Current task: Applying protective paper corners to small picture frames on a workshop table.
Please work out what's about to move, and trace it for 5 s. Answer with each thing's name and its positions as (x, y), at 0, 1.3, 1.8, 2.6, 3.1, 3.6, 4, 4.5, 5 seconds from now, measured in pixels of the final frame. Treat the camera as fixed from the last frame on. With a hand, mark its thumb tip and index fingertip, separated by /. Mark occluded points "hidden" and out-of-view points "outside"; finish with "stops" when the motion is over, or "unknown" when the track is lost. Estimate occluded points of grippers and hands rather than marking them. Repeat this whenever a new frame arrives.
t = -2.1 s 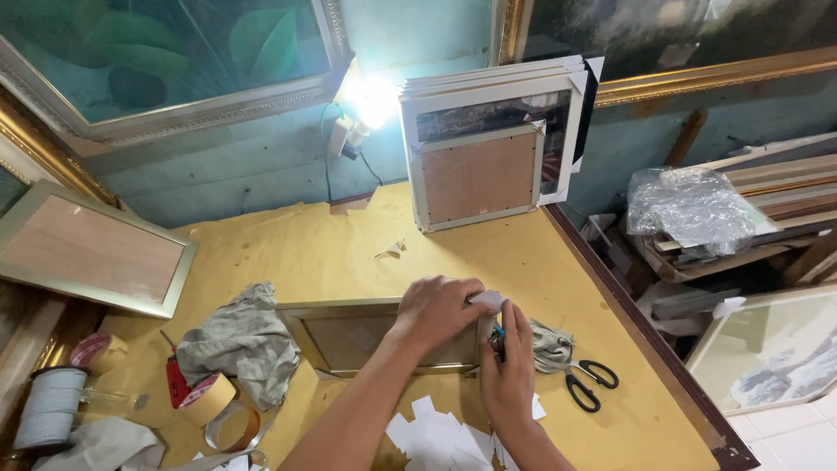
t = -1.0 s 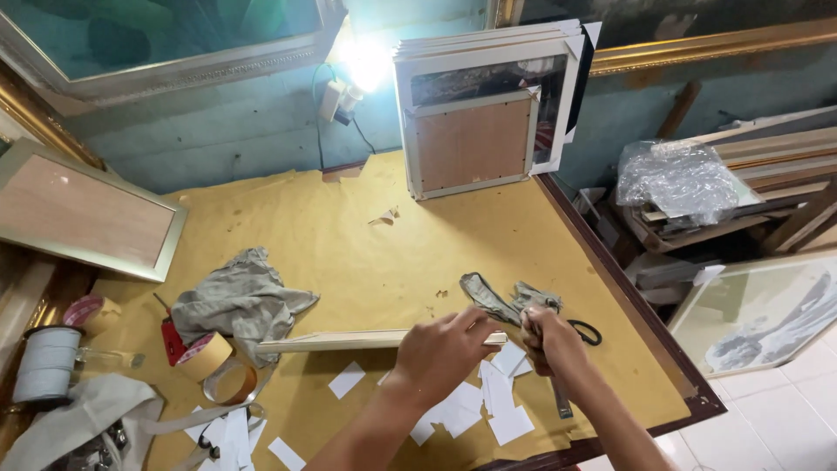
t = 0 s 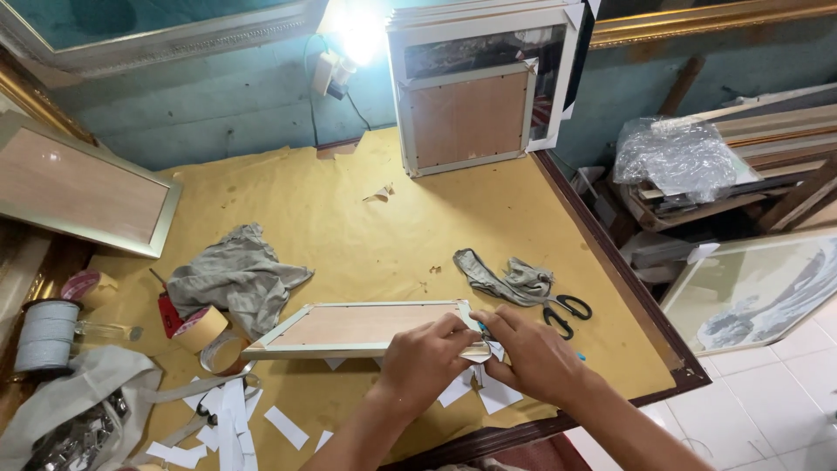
small gold picture frame: (364, 330) (348, 296) (345, 287) (342, 282) (341, 290) (342, 304) (345, 306) (347, 306) (340, 276)
blue and metal stapler: (523, 339) (498, 294) (484, 281) (488, 309) (493, 336) (482, 299) (466, 312) (506, 332) (485, 281)
white paper corner piece: (476, 349) (452, 304) (449, 296) (446, 284) (447, 298) (448, 328) (448, 332) (448, 332) (434, 287)
left hand: (463, 352)/(474, 342) (458, 314)/(457, 302) (455, 306)/(455, 291) (454, 294)/(447, 279) (455, 305)/(466, 291) (437, 333)/(451, 319) (439, 333)/(448, 323) (444, 335)/(449, 323) (443, 299)/(442, 273)
right hand: (490, 358)/(475, 315) (476, 300)/(471, 297) (465, 284)/(463, 283) (457, 297)/(462, 282) (469, 306)/(465, 286) (477, 304)/(482, 313) (463, 342)/(455, 300) (463, 341)/(463, 309) (467, 295)/(458, 279)

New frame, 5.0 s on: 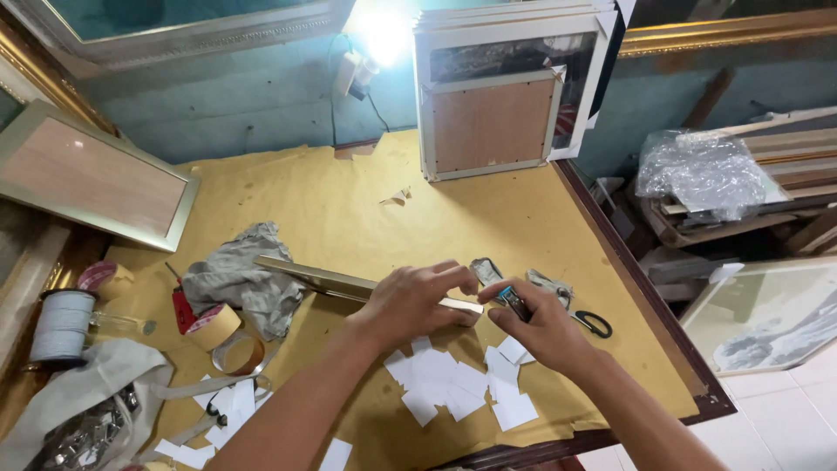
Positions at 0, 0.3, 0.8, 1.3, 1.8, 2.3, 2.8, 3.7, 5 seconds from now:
small gold picture frame: (366, 290) (367, 279) (371, 268) (373, 270) (376, 271) (367, 287) (366, 292) (369, 289) (376, 263)
blue and metal stapler: (514, 302) (511, 279) (509, 286) (492, 285) (522, 313) (492, 281) (508, 307) (509, 301) (547, 349)
white paper corner piece: (463, 306) (476, 287) (478, 273) (475, 273) (476, 283) (471, 310) (470, 318) (468, 314) (272, 227)
left hand: (471, 320)/(472, 293) (472, 296)/(465, 287) (479, 275)/(462, 271) (473, 281)/(463, 247) (457, 272)/(466, 277) (460, 314)/(465, 296) (459, 323)/(466, 302) (461, 318)/(454, 303) (423, 239)/(393, 221)
right hand: (495, 315)/(486, 298) (489, 289)/(487, 284) (489, 287)/(488, 273) (475, 283)/(474, 268) (493, 299)/(479, 279) (494, 291)/(486, 285) (468, 327)/(456, 288) (463, 324)/(455, 298) (538, 297)/(528, 320)

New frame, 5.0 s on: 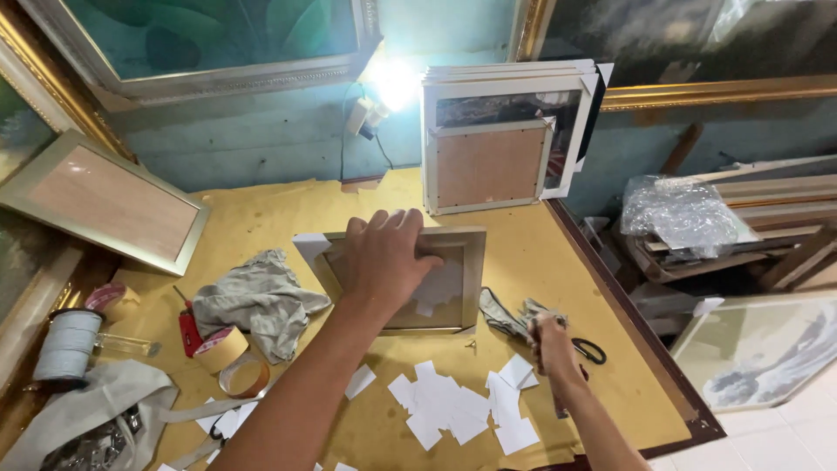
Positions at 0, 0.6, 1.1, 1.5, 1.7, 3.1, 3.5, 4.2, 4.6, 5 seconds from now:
small gold picture frame: (399, 280) (403, 288) (413, 283) (421, 271) (424, 267) (421, 256) (417, 274) (410, 320) (414, 362) (422, 373)
blue and metal stapler: (549, 366) (555, 373) (538, 347) (554, 288) (548, 258) (496, 259) (515, 263) (547, 360) (528, 353) (538, 375)
white paper corner piece: (310, 245) (331, 252) (341, 239) (347, 225) (350, 222) (349, 213) (341, 239) (327, 311) (325, 384) (329, 406)
white paper corner piece: (515, 370) (512, 372) (523, 372) (513, 266) (509, 231) (491, 214) (493, 240) (506, 313) (514, 380) (516, 400)
left hand: (441, 260)/(415, 243) (448, 273)/(435, 245) (486, 276)/(475, 229) (487, 275)/(469, 235) (478, 279)/(473, 231) (493, 219)/(480, 221) (496, 242)/(499, 221) (508, 325)/(500, 306) (491, 382)/(503, 367) (495, 403)/(512, 381)
right hand: (540, 318)/(532, 339) (510, 379)/(530, 352) (530, 373)/(533, 363) (528, 260)/(526, 258) (518, 243)/(522, 240) (489, 260)/(509, 221) (492, 250)/(493, 244) (530, 300)/(537, 319) (526, 392)/(509, 334) (524, 409)/(512, 352)

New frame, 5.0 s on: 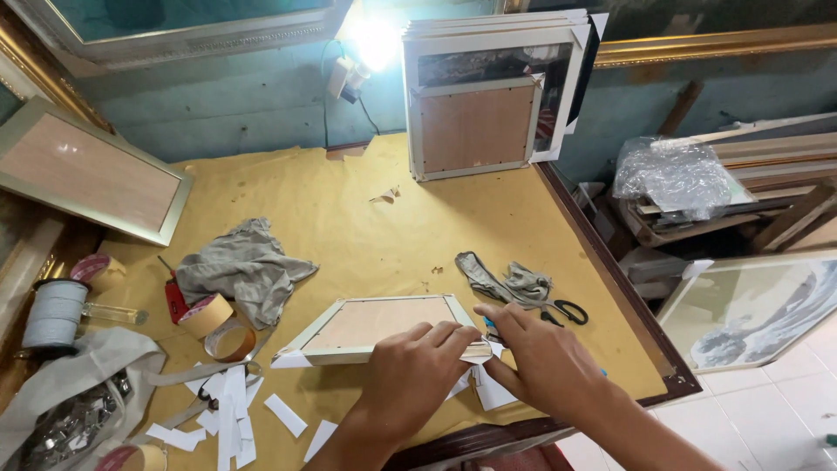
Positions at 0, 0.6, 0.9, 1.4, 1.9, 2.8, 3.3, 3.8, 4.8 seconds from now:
small gold picture frame: (386, 328) (383, 330) (369, 321) (367, 273) (374, 260) (386, 251) (381, 242) (376, 249) (347, 288)
blue and metal stapler: (504, 328) (528, 340) (490, 316) (506, 293) (497, 225) (472, 222) (479, 207) (506, 256) (443, 281)
white paper corner piece: (290, 360) (286, 358) (276, 337) (279, 233) (285, 214) (298, 192) (302, 181) (291, 196) (255, 268)
white paper corner piece: (476, 351) (472, 354) (461, 344) (455, 264) (455, 239) (455, 218) (457, 205) (452, 226) (438, 304)
left hand: (459, 356)/(474, 334) (457, 361)/(469, 339) (453, 359)/(461, 333) (450, 267)/(441, 261) (449, 241)/(441, 237) (447, 220)/(440, 204) (445, 208)/(443, 205) (440, 217)/(437, 215) (430, 298)/(428, 292)
right hand: (490, 361)/(479, 307) (487, 357)/(477, 321) (484, 352)/(460, 311) (488, 253)/(474, 258) (469, 241)/(464, 233) (454, 224)/(453, 205) (453, 211)/(457, 197) (499, 209)/(486, 213) (441, 314)/(427, 276)

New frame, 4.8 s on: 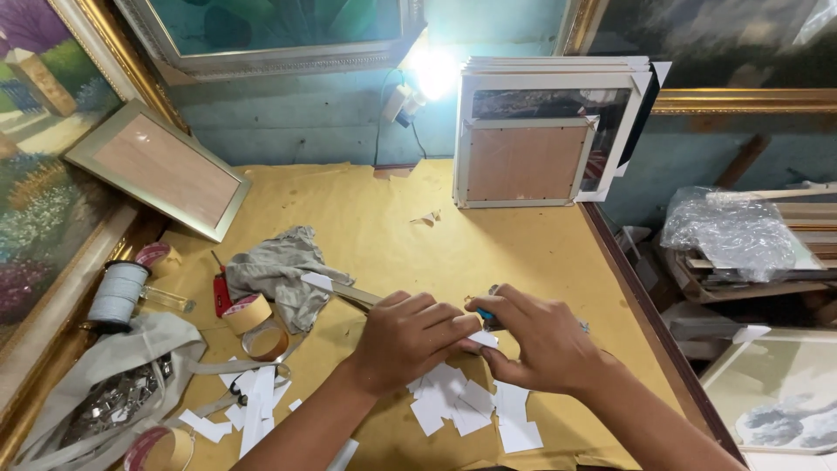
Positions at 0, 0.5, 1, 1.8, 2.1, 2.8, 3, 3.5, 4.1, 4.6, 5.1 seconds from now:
small gold picture frame: (396, 310) (396, 314) (403, 303) (424, 291) (455, 269) (554, 191) (525, 178) (529, 180) (523, 165) stops
blue and metal stapler: (489, 317) (510, 331) (501, 311) (487, 347) (481, 361) hidden hidden hidden hidden hidden hidden
white paper corner piece: (316, 281) (315, 284) (325, 262) (352, 241) (418, 173) (517, 96) (450, 172) (457, 189) (463, 205) stops
white paper corner piece: (483, 339) (480, 344) (479, 317) (497, 294) (538, 240) (633, 130) (521, 135) (475, 156) (469, 130) stops
left hand: (475, 331)/(473, 325) (476, 344)/(467, 335) (471, 326)/(468, 308) (458, 311)/(470, 277) (429, 300)/(429, 265) (489, 245)/(487, 212) (522, 234)/(519, 201) (502, 234)/(491, 205) (471, 264)/(459, 238) (363, 326)/(359, 311) (358, 329)/(351, 310)
right hand: (481, 347)/(472, 308) (476, 346)/(479, 319) (479, 330)/(483, 300) (453, 344)/(459, 317) (492, 292)/(478, 286) (593, 194)/(590, 192) (574, 169)/(572, 169) (535, 151)/(518, 142) (508, 168)/(505, 152) (473, 323)/(470, 311) (473, 314)/(471, 300)

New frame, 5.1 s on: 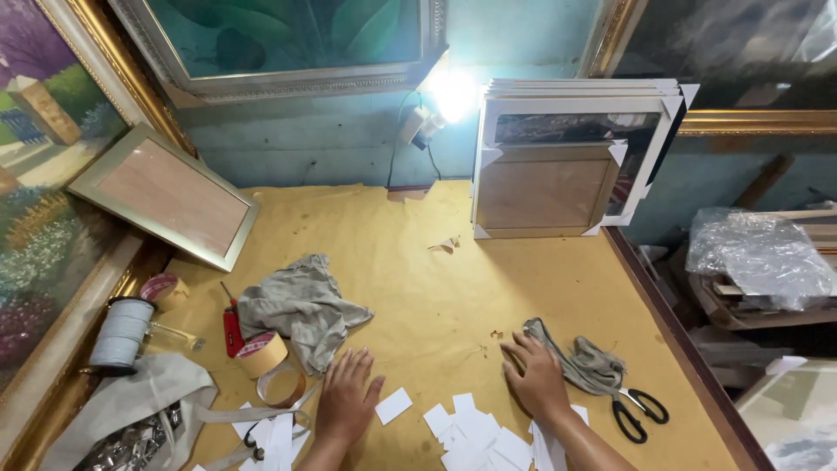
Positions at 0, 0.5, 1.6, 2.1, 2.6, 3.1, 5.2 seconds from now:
left hand: (380, 379)/(372, 356) (379, 375)/(371, 356) (377, 375)/(370, 356) (378, 376)/(370, 356) (377, 376)/(369, 356) (377, 376)/(370, 355) (113, 199)/(93, 208)

